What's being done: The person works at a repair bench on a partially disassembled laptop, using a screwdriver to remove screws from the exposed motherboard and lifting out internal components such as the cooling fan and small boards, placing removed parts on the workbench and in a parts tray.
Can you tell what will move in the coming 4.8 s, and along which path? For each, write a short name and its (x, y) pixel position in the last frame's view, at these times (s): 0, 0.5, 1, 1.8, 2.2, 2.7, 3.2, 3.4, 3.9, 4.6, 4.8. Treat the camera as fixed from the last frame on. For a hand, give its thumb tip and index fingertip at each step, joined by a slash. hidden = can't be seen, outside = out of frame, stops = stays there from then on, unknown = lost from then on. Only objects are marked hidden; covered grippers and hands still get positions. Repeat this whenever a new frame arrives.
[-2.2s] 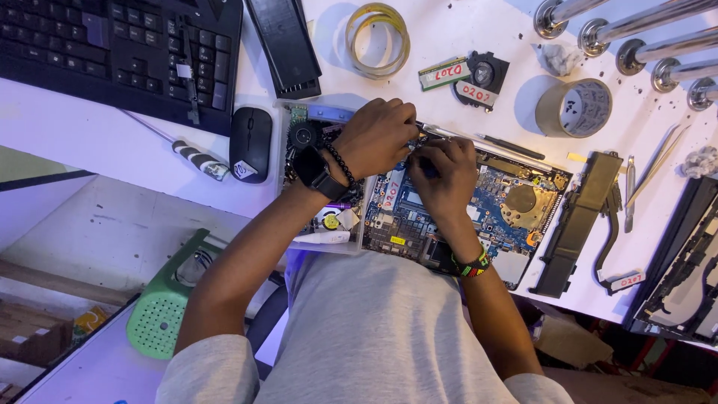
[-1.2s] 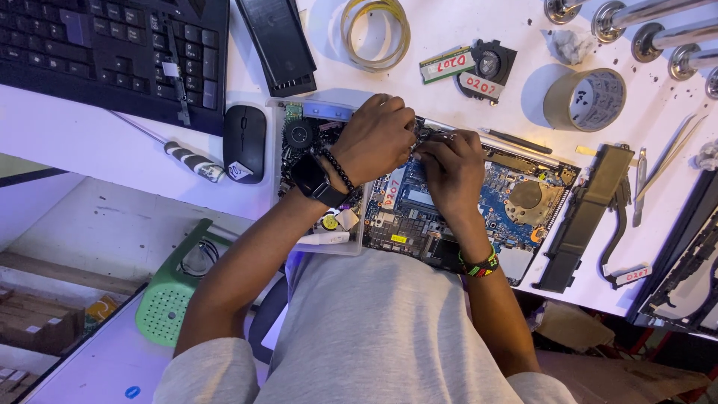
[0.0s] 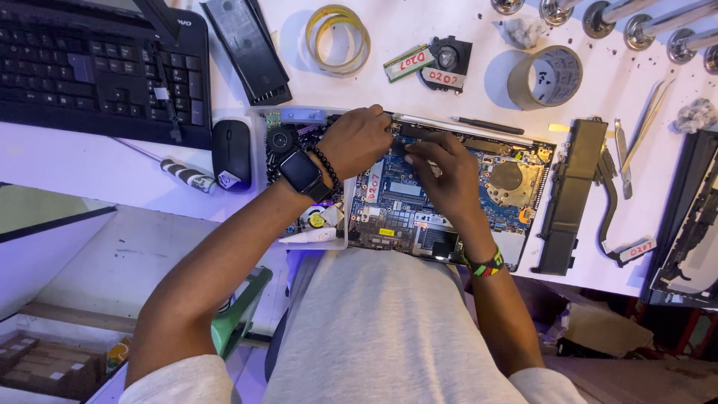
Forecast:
pointed metal tweezers: (647, 121) (647, 121) (647, 121) (647, 121) (649, 116) (677, 153) (546, 203) (531, 219) (632, 197) (640, 170) (642, 171)
left hand: (390, 134)/(382, 141) (387, 139)/(380, 144) (427, 181)/(438, 165) (429, 216)/(430, 197) (404, 229)/(401, 211) (370, 216)/(370, 195) (535, 211)/(540, 155) (519, 203)/(538, 182) (444, 188)/(448, 170) (399, 193)/(398, 174) (416, 195)/(417, 172)
right hand: (409, 156)/(409, 147) (528, 206)/(535, 204) (591, 230)/(596, 229) (656, 178)/(675, 176) (638, 151)/(641, 148) (667, 180)/(664, 177) (574, 225)/(573, 218) (547, 234)/(553, 228) (637, 224)/(642, 220) (642, 207)/(648, 198) (641, 206)/(651, 199)

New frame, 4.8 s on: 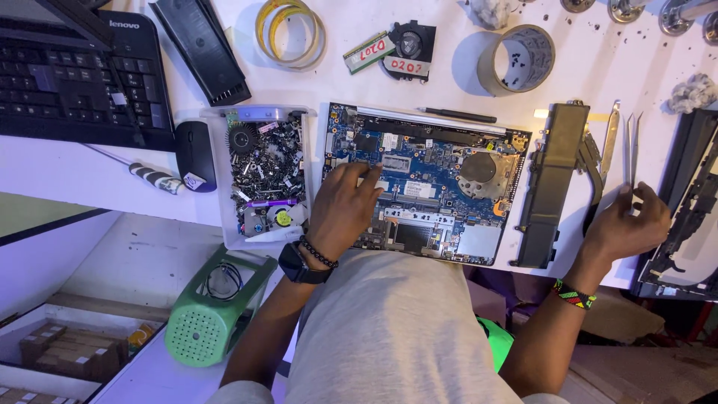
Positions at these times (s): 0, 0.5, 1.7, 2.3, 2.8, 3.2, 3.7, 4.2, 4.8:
left hand: (380, 190)/(379, 167) (372, 197)/(378, 166) (350, 217)/(345, 198) (349, 198)/(347, 185) (350, 198)/(351, 175) (352, 191)/(358, 163) (357, 156)/(348, 136) (349, 141)/(352, 136) (345, 139)/(346, 144)
right hand: (630, 192)/(640, 185) (466, 186)/(475, 182) (382, 199)/(381, 196) (404, 196)/(406, 194) (403, 186)/(403, 182) (408, 189)/(409, 185) (426, 194)/(429, 190) (484, 187)/(489, 189) (480, 188)/(484, 188)

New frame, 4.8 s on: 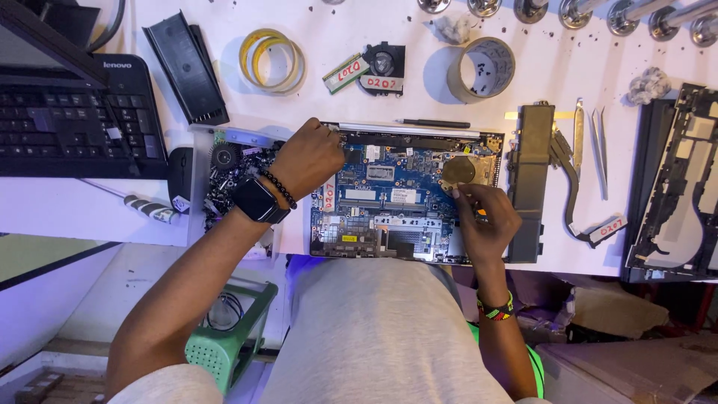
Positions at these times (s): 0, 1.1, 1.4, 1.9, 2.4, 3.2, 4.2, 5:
black heat pipe heatsink with label: (574, 182) (574, 182) (574, 182) (574, 182) (574, 182) (589, 193) (426, 238) (420, 183)
left hand: (327, 153)/(329, 158) (359, 160)/(376, 148) (369, 156)/(378, 148) (361, 159)/(373, 152) (383, 180)/(386, 178) (411, 211)/(412, 203) (388, 254)/(383, 216) (386, 189)/(382, 166)
right hand: (457, 188)/(460, 187) (480, 205)/(484, 200) (480, 213)/(484, 206) (465, 225)/(470, 222) (565, 228)/(570, 230) (588, 206)/(601, 192) (429, 261)/(419, 240) (458, 214)/(450, 203)

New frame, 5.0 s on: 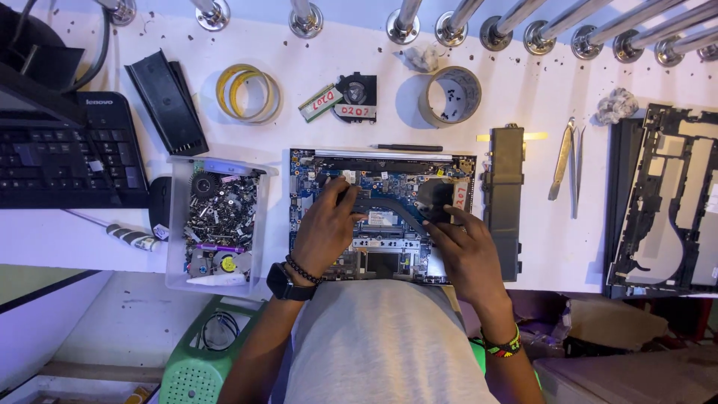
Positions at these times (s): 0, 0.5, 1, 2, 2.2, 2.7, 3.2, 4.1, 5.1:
black heat pipe heatsink with label: (395, 206) (402, 209) (421, 237) (572, 202) stops
black cooling fan with label: (357, 98) (357, 98) (357, 98) (357, 98) (357, 98) (359, 97) (379, 81) (434, 212) (468, 243)
left hand: (363, 212)/(358, 189) (371, 218)/(361, 192) (386, 243)/(376, 220) (328, 249)/(329, 235) (323, 226)/(322, 209) (355, 125)/(355, 79) (374, 111)/(369, 42) (426, 241)/(434, 186) (432, 178)/(428, 175)
right hand: (434, 236)/(426, 224) (438, 233)/(431, 227) (469, 257)/(457, 253) (545, 246)/(551, 238) (544, 240)/(546, 236) (512, 255)/(508, 252) (523, 258)/(517, 255) (470, 250)/(464, 219) (491, 256)/(495, 238)

